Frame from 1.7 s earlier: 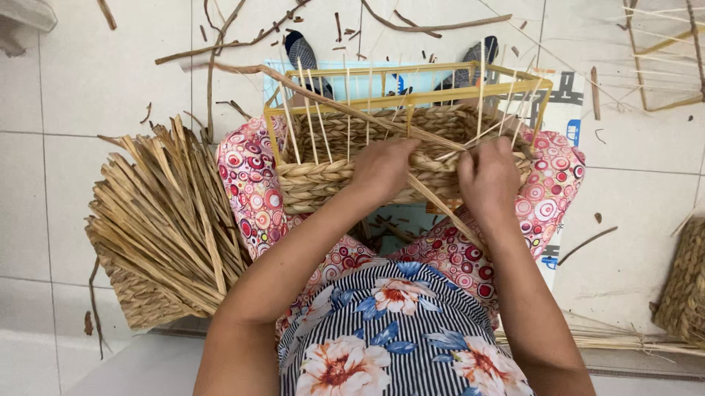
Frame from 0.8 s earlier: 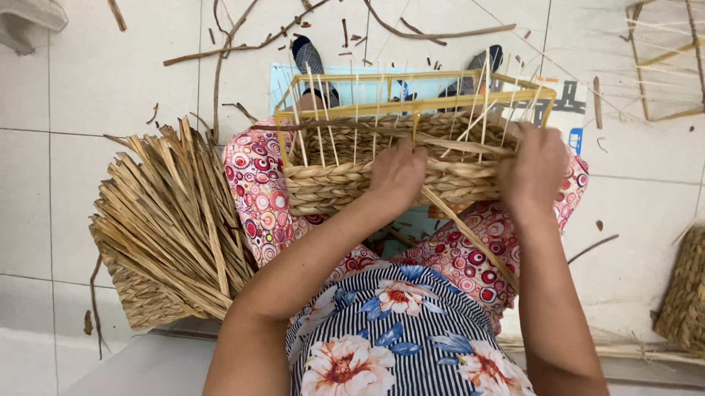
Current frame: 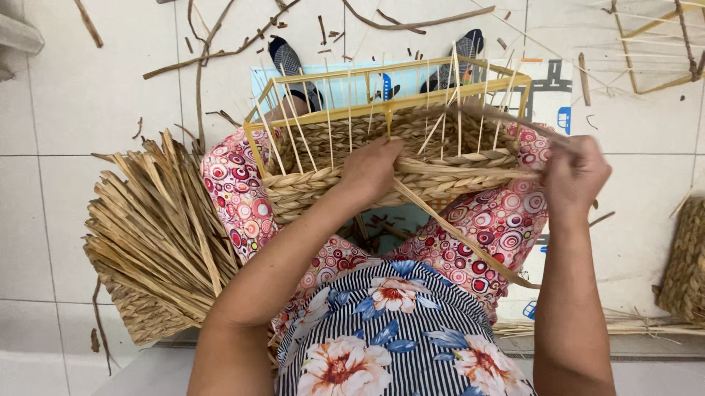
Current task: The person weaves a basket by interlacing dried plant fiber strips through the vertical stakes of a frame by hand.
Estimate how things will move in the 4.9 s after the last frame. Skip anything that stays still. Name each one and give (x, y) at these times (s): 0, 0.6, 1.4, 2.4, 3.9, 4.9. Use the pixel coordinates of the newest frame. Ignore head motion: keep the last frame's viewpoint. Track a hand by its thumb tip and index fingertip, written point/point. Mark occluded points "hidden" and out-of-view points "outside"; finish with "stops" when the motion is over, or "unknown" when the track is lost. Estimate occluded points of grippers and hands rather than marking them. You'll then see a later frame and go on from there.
partly woven basket with yellow frame: (388, 145) (373, 158) (382, 151) (380, 149) (375, 152) (372, 149)
long dried fiber strip with dark tip: (512, 173) (518, 185) (531, 159) (544, 152) (542, 97) (540, 209)
tan dried fiber strip: (460, 236) (441, 264) (412, 160) (426, 210) (513, 187) (463, 236)
left hand: (386, 167)/(397, 151) (369, 183)/(373, 176) (396, 170)/(400, 158) (389, 158)/(389, 151) (409, 166)/(403, 160) (411, 153)/(405, 157)
right hand: (575, 138)/(563, 144) (580, 162)/(522, 154) (444, 157)/(439, 152) (423, 158)/(407, 171) (423, 173)/(425, 165) (427, 168)/(434, 163)

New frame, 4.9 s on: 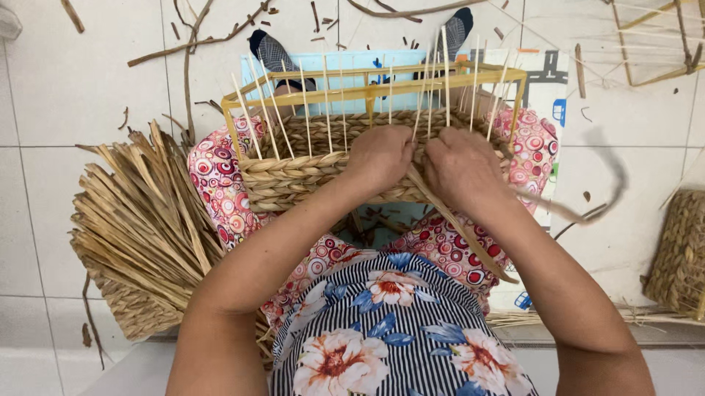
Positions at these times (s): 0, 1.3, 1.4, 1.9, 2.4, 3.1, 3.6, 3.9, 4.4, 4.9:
long dried fiber strip with dark tip: (540, 201) (557, 114) (519, 143) (497, 179) (551, 103) (486, 151) (535, 209) (588, 140) (580, 121) (493, 162)
tan dried fiber strip: (463, 229) (434, 169) (473, 215) (485, 226) (494, 172) (481, 210) (499, 219) (471, 162) (496, 206) (496, 191)
left hand: (412, 146)/(405, 149) (425, 154)/(420, 154) (423, 160)/(417, 159) (423, 150)/(425, 141) (443, 151)/(438, 150) (442, 157)/(435, 159) (459, 153)/(458, 143) (464, 157)/(463, 151) (448, 149)/(446, 147) (456, 147)/(453, 149)
right hand: (428, 160)/(435, 155) (438, 173)/(429, 168) (457, 161)/(448, 153) (462, 168)/(469, 164) (456, 153)/(461, 150) (485, 151)/(485, 136) (477, 184)/(483, 169) (493, 148)/(494, 139) (477, 145)/(465, 161) (505, 170)/(511, 174)

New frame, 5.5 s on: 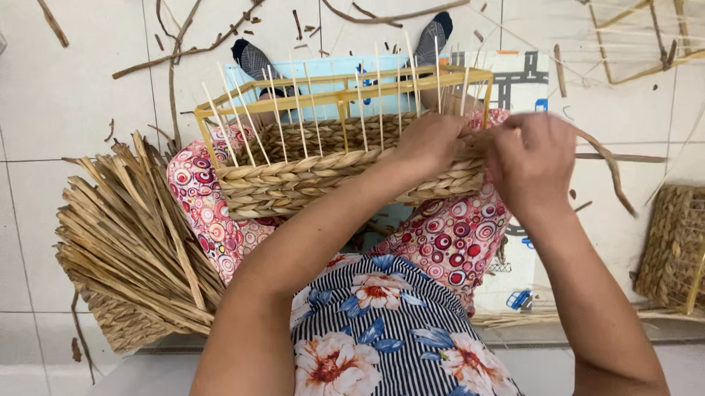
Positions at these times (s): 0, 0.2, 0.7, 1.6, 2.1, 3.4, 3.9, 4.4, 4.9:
long dried fiber strip with dark tip: (578, 134) (566, 98) (569, 150) (489, 159) (540, 57) (531, 125) (523, 179) (580, 115) (479, 93)
tan dried fiber strip: (595, 156) (572, 144) (492, 228) (478, 175) (494, 156) (527, 185) (433, 213) (420, 224) (420, 224)
left hand: (462, 150)/(462, 144) (460, 144)/(454, 143) (463, 141)/(463, 137) (468, 137)/(464, 124) (471, 140)/(465, 137) (473, 137)/(473, 135) (478, 140)/(470, 139) (472, 145)/(473, 140) (476, 109)/(470, 105)
right hand: (489, 138)/(495, 135) (476, 146)/(472, 138) (501, 146)/(500, 128) (482, 181)/(491, 166) (496, 113)/(496, 107) (557, 109)/(547, 106) (472, 190)/(468, 175) (487, 121)/(487, 118) (498, 103)/(481, 125)

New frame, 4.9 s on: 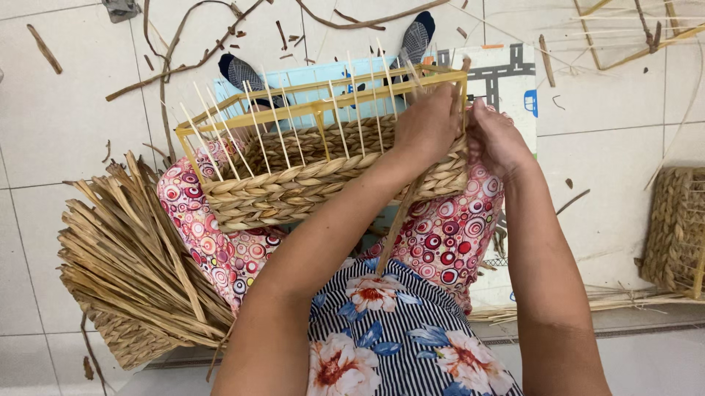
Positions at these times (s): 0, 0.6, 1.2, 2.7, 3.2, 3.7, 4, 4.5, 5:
partly woven basket with yellow frame: (324, 151) (322, 153) (321, 152) (357, 149) (336, 164) stops
long dried fiber strip with dark tip: (458, 93) (407, 109) (432, 68) (447, 100) (404, 162) (404, 162) (404, 162) (404, 162) hidden
tan dried fiber strip: (397, 225) (433, 225) (427, 225) (405, 208) stops
long golden dried fiber strip: hidden hidden hidden hidden (154, 273) (103, 194) (266, 174) (290, 191) (227, 219)
left hand: (456, 111)/(450, 107) (436, 155)/(443, 147) (409, 252)/(428, 240) (92, 255)/(101, 246) (162, 268)/(155, 273) (119, 230)/(97, 220) (236, 219)/(234, 206) (265, 217)/(268, 202) (338, 215)/(325, 155)
right hand: (479, 102)/(464, 125) (442, 157)/(433, 134) (451, 125)/(454, 119) (449, 124)/(462, 100) (338, 194)/(329, 174) (250, 225)/(240, 209) (300, 177)/(299, 177) (551, 80)/(556, 60) (457, 118)/(452, 106)

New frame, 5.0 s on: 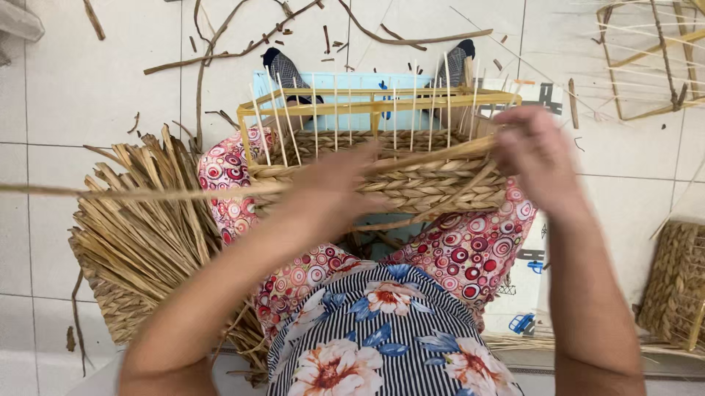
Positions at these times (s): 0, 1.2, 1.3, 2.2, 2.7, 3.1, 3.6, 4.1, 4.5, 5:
partly woven basket with yellow frame: (377, 154) (354, 150) (353, 148) (358, 150) stops
tan dried fiber strip: (430, 211) (456, 176) (459, 172) (413, 83) (344, 147) (324, 142) (365, 163) (413, 187) (399, 201) (397, 166)
long golden dried fiber strip: (270, 189) (325, 169) (323, 168) (308, 180) (286, 216) (321, 166) (303, 126) (325, 114) (294, 161) (304, 160)
left hand: (384, 200)/(381, 142) (470, 170)/(463, 156) (461, 197)/(451, 176) (450, 140)/(449, 135) (432, 155)/(434, 143) (426, 167)/(428, 150) (424, 154)/(418, 143) (442, 135)/(438, 152) (417, 156)/(413, 149) (407, 174)/(403, 162)
right hand: (503, 131)/(499, 120) (478, 135)/(478, 138) (477, 136)/(478, 139) (466, 150)/(473, 147) (457, 164)/(448, 151) (456, 144)/(452, 139) (438, 159)/(445, 156) (450, 161)/(450, 151) (437, 155)/(433, 150) (439, 146)/(438, 147)

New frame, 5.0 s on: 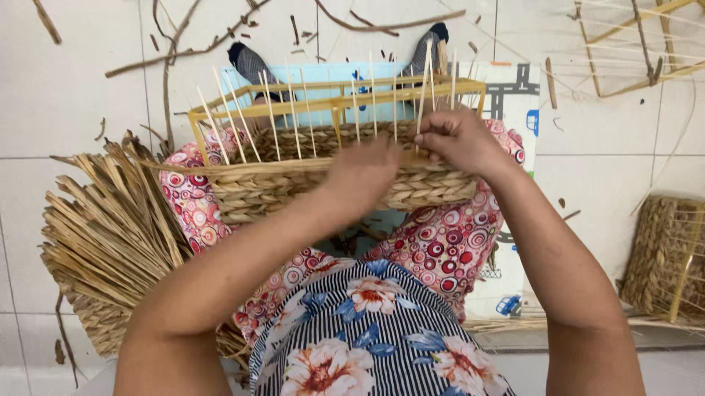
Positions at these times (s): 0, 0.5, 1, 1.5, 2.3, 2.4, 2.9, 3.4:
tan dried fiber strip: (376, 167) (372, 129) (367, 88) (378, 182) hidden hidden hidden hidden
long golden dried fiber strip: (281, 166) (271, 170) (266, 197) (250, 201) (248, 131) (254, 116) (260, 140) (244, 168)
left hand: (388, 173)/(383, 161) (370, 154)/(377, 144) (394, 167)/(401, 168) (368, 162)/(364, 153) (365, 159)/(361, 150) (372, 167)/(366, 157) (376, 160)/(387, 177) (373, 179)/(359, 159)
right hand: (419, 142)/(418, 144) (402, 156)/(409, 147) (412, 154)/(411, 147) (399, 149)/(391, 144) (376, 157)/(380, 147) (381, 152)/(385, 152) (383, 150)/(384, 149) (384, 146)/(377, 143)

